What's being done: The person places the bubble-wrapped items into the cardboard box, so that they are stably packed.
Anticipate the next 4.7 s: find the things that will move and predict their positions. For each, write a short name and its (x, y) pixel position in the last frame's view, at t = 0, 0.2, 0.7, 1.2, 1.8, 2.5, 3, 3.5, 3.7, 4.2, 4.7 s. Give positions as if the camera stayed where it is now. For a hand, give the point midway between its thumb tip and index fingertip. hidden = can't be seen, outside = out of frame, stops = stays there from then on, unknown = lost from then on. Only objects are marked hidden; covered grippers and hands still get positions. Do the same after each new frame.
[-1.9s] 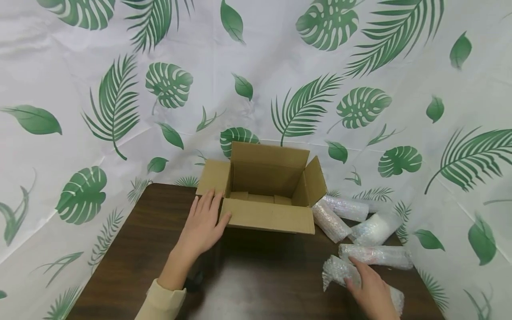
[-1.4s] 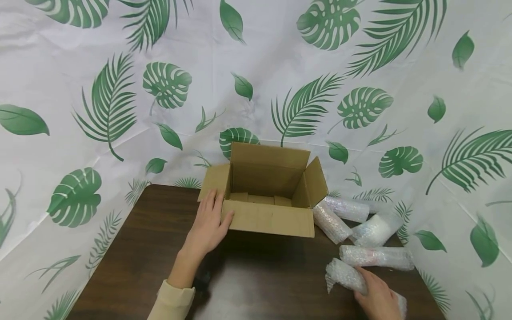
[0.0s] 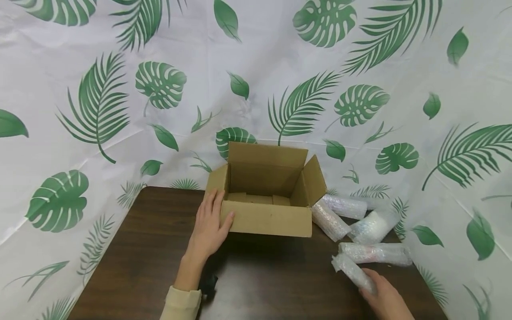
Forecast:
slim bubble-wrapped item with a loose end: (361, 278) (364, 274) (372, 240) (363, 189) (277, 179) (252, 191) (250, 196) hidden hidden hidden hidden
right hand: (365, 282) (369, 276) (378, 245) (370, 195) (285, 183) (257, 192) (258, 194) (264, 193) (269, 193) (290, 194) (336, 203)

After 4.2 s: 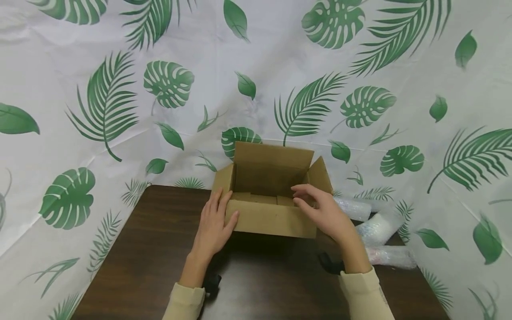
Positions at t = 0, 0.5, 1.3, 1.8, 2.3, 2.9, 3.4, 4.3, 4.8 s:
long bubble-wrapped item with red markings: (381, 256) (381, 256) (381, 257) (379, 259) (377, 258) (370, 246) (374, 220) (334, 180) (286, 174)
right hand: (295, 195) (341, 204) (376, 257) (384, 258) (382, 260) (377, 249) (379, 225) (345, 187) (296, 176)

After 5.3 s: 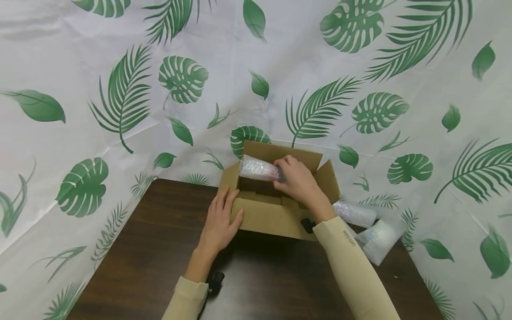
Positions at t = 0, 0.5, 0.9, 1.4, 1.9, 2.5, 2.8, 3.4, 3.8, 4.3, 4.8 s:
long bubble-wrapped item with red markings: (270, 172) (272, 194) (276, 199) stops
pinkish bubble-wrapped item: (338, 225) (338, 225) (338, 225) (338, 225) (338, 225) (338, 225) (334, 223) (331, 221) (331, 220) (332, 219) (348, 210)
right hand: (278, 174) (277, 182) (278, 179) (290, 177) (338, 174) (345, 215) (338, 227) (336, 224) (335, 224) (334, 223) (353, 215)

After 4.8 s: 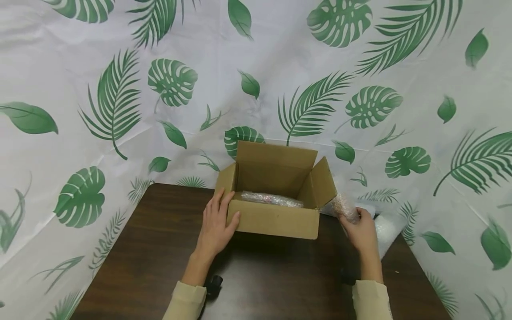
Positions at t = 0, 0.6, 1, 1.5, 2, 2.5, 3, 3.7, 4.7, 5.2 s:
pinkish bubble-wrapped item: (345, 207) (357, 172) (340, 158) (297, 160) (265, 171) (260, 189) (265, 199) stops
right hand: (351, 212) (370, 184) (355, 169) (318, 167) (282, 176) (277, 190) (277, 192) (305, 180) (389, 217) (389, 230)

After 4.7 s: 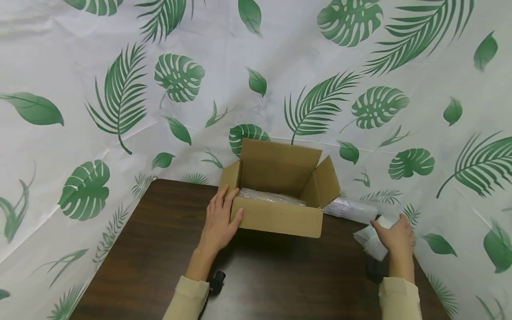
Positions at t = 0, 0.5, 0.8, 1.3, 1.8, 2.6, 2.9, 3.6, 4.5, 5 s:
wide white bubble-wrapped item: (383, 231) (382, 231) (383, 230) (383, 231) (389, 231) (410, 196) (395, 179) (355, 133) (280, 150) (269, 165)
right hand: (392, 218) (392, 230) (395, 234) (389, 243) (394, 237) (415, 198) unknown

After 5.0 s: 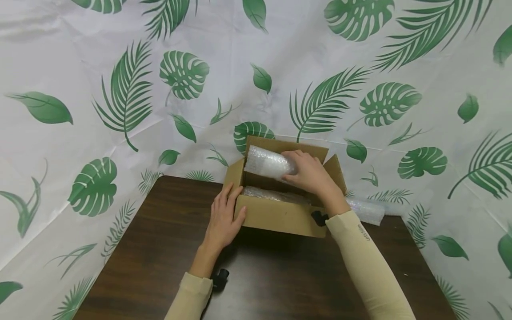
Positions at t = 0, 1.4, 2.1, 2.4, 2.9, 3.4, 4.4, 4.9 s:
wide white bubble-wrapped item: (274, 164) (275, 183) stops
pale lavender bubble-wrapped item: (361, 210) (361, 210) (361, 210) (352, 210) (351, 219) (351, 222) (375, 192) (374, 163)
right hand: (284, 165) (321, 146) (351, 181) (348, 199) (345, 208) (346, 209) (373, 181) (379, 159)

